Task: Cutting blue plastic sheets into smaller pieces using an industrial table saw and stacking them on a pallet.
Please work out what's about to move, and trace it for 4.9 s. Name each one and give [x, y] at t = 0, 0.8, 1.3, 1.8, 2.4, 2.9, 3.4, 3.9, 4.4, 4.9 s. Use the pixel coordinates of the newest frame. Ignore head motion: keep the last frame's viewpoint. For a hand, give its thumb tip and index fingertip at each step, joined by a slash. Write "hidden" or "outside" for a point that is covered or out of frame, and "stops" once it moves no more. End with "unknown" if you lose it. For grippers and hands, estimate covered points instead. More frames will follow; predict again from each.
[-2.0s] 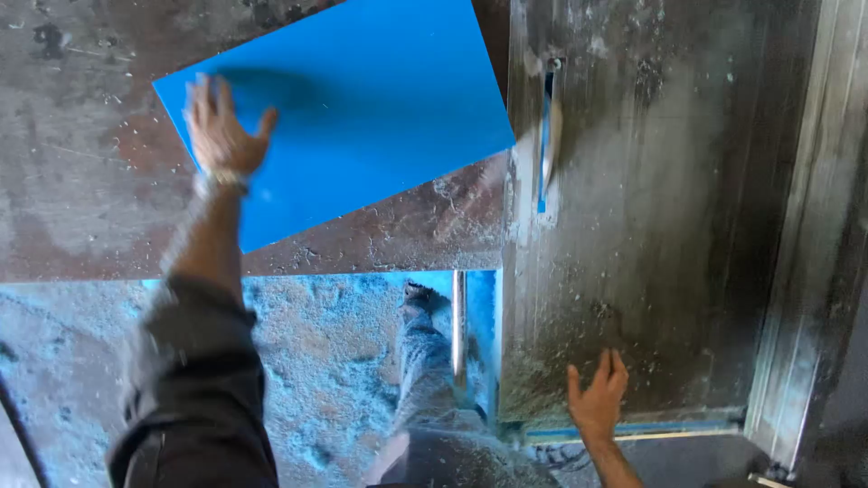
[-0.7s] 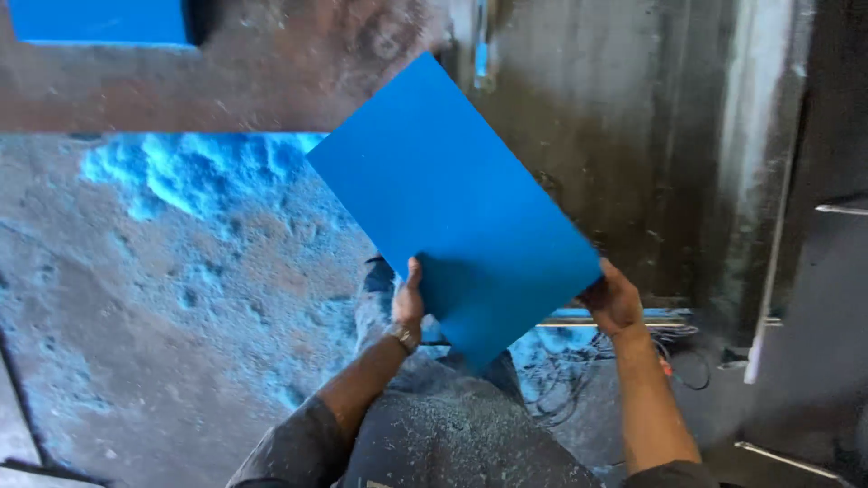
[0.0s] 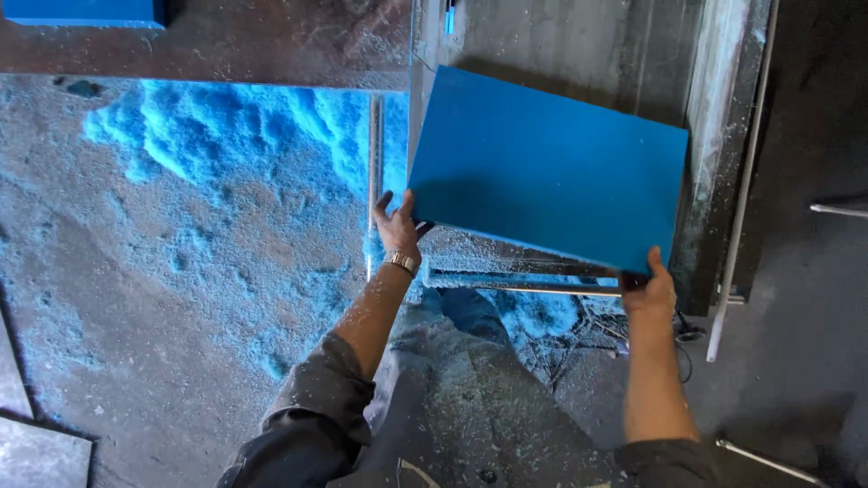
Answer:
blue rectangular plastic sheet: [549, 169] [573, 119] [576, 109] [567, 110] [577, 102] [566, 107] [568, 100] [571, 89] [572, 76] [575, 63]
left hand: [407, 192]/[398, 193] [457, 180]/[434, 173] [440, 167]/[423, 161] [453, 173]/[432, 163] [512, 190]/[498, 132] [549, 197]/[564, 123] [552, 193]/[566, 117] [550, 182]/[566, 108] [553, 169]/[567, 97] [551, 151]/[567, 84]
right hand: [655, 245]/[646, 240] [674, 195]/[650, 204] [628, 216]/[627, 233] [575, 203]/[591, 162] [558, 197]/[575, 135] [555, 193]/[577, 125] [557, 191]/[573, 123] [553, 181]/[573, 111] [553, 173]/[572, 102] [555, 157]/[576, 86]

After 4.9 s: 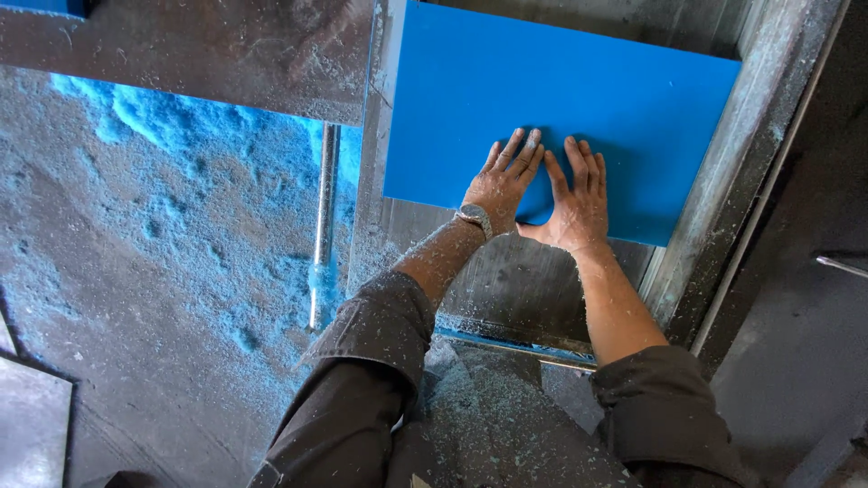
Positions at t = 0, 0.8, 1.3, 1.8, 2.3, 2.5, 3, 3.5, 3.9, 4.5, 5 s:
blue rectangular plastic sheet: [553, 122] [577, 84] [592, 50] [601, 16] outside outside outside outside outside outside outside
left hand: [516, 212]/[541, 145] [523, 194]/[549, 116] [525, 181]/[557, 95] [539, 150]/[570, 62] [540, 136]/[576, 33] [535, 122]/[575, 21] [543, 112]/outside [552, 73]/outside [560, 45]/outside [524, 281]/[525, 243] [436, 346]/[425, 318]
right hand: [517, 222]/[548, 154] [526, 194]/[559, 121] [533, 179]/[570, 100] [545, 156]/[580, 69] [548, 132]/[584, 39] [547, 121]/[586, 26] [551, 103]/[598, 0] [559, 77]/outside [565, 45]/outside outside [534, 166]/[556, 138]

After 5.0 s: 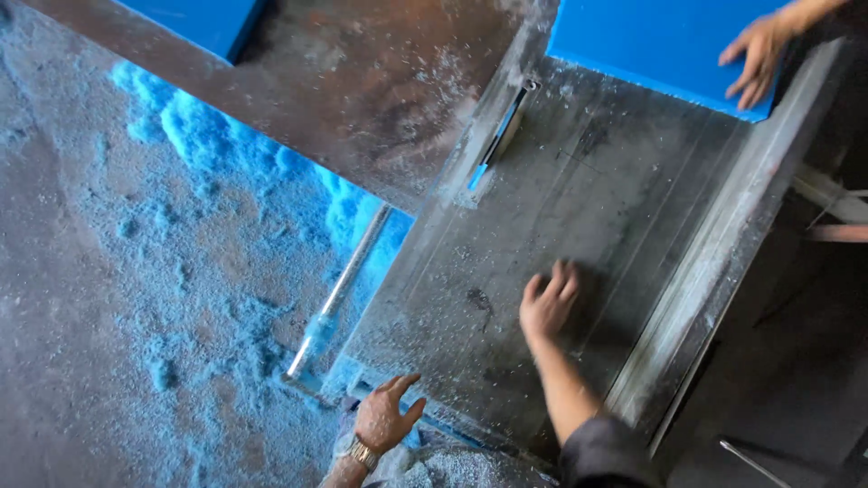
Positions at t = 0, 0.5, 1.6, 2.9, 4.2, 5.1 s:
blue rectangular plastic sheet: [671, 41] [671, 41] [671, 41] outside [182, 30] [144, 89]
left hand: [424, 403]/[418, 375] [273, 473]/[275, 437] [92, 319]/[96, 293] [100, 99]/[114, 110] [52, 86]/[101, 128] [39, 160]/[94, 183]
right hand: [538, 276]/[560, 260] [443, 346]/[465, 338] [200, 266]/[222, 264] outside outside outside

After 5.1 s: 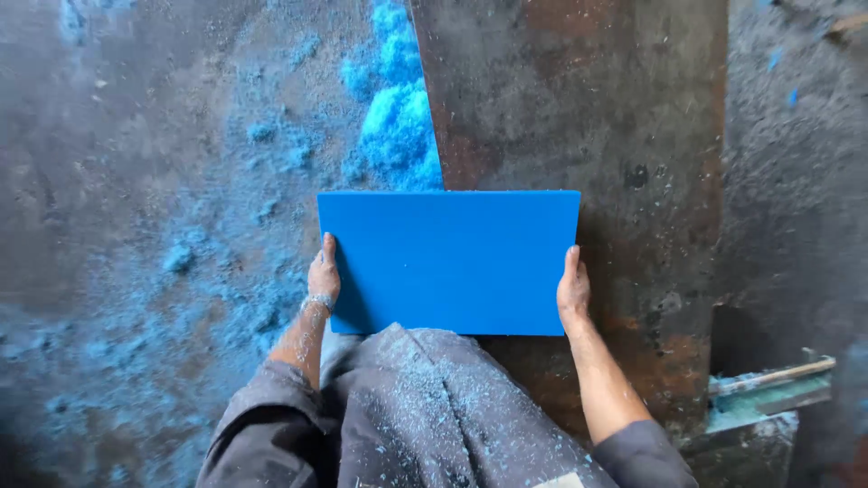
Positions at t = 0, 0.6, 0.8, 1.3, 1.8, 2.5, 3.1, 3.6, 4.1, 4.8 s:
blue rectangular plastic sheet: [449, 264] [290, 302] [189, 320] [21, 442] outside outside outside outside outside outside
left hand: [327, 234]/[332, 240] [104, 331]/[156, 303] [19, 428]/[62, 388] outside outside outside outside outside outside outside
right hand: [571, 246]/[568, 249] [432, 241]/[429, 220] [296, 201]/[284, 190] outside outside outside outside outside outside outside

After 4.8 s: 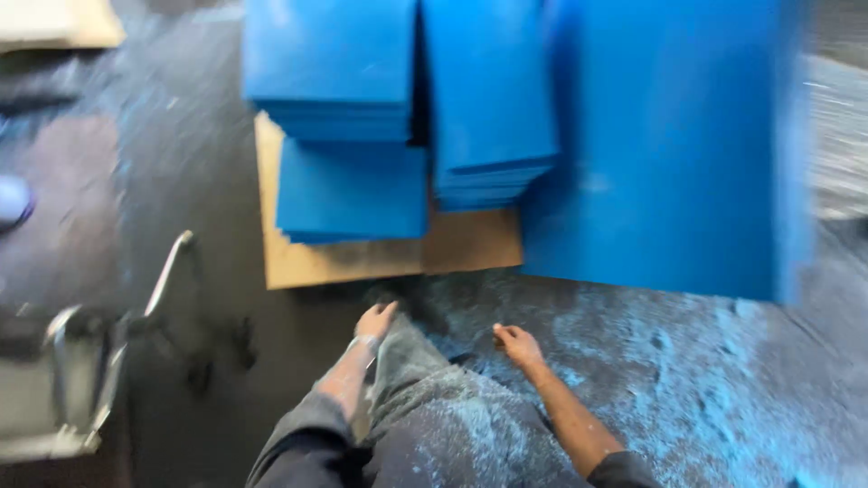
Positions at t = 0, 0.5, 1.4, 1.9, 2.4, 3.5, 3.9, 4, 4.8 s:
right hand: [496, 326]/[495, 335] [638, 458]/[625, 465] outside unknown

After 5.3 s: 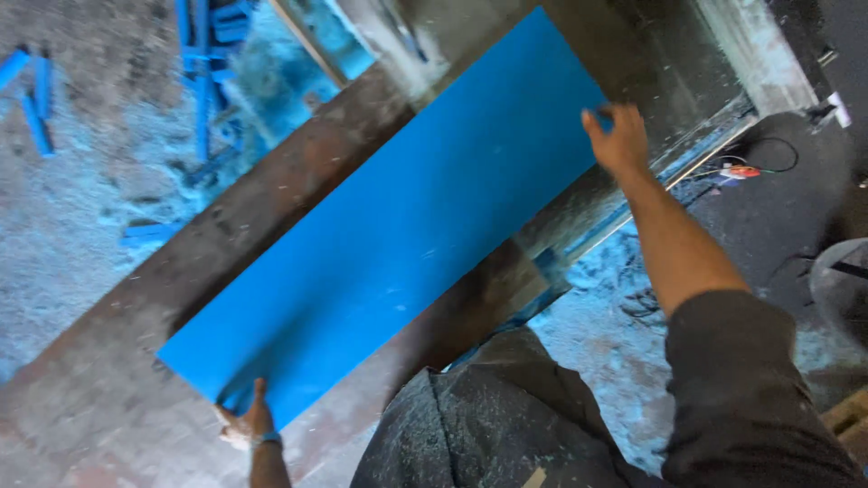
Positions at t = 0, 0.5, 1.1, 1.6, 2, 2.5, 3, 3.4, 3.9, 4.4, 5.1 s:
long blue plastic sheet: [400, 224] [411, 226] [419, 217] [456, 163] [470, 143] [479, 134] [481, 131] [487, 122] [482, 131] [472, 136] [482, 126]
left hand: [264, 380]/[214, 399] [291, 359]/[253, 370] [213, 352]/[212, 384] [258, 301]/[246, 332] [281, 267]/[264, 296] [293, 255]/[272, 287] [296, 252]/[273, 281] [345, 266]/[291, 262] [434, 277]/[376, 238] stops
right hand: [581, 116]/[600, 110] [565, 50]/[578, 74] [592, 172]/[600, 183] [593, 118]/[624, 124] [608, 97]/[643, 103] [620, 88]/[657, 92] [622, 86]/[647, 89] [611, 100]/[659, 86] [603, 144]/[601, 78] [597, 142]/[594, 81] [596, 140]/[595, 81]

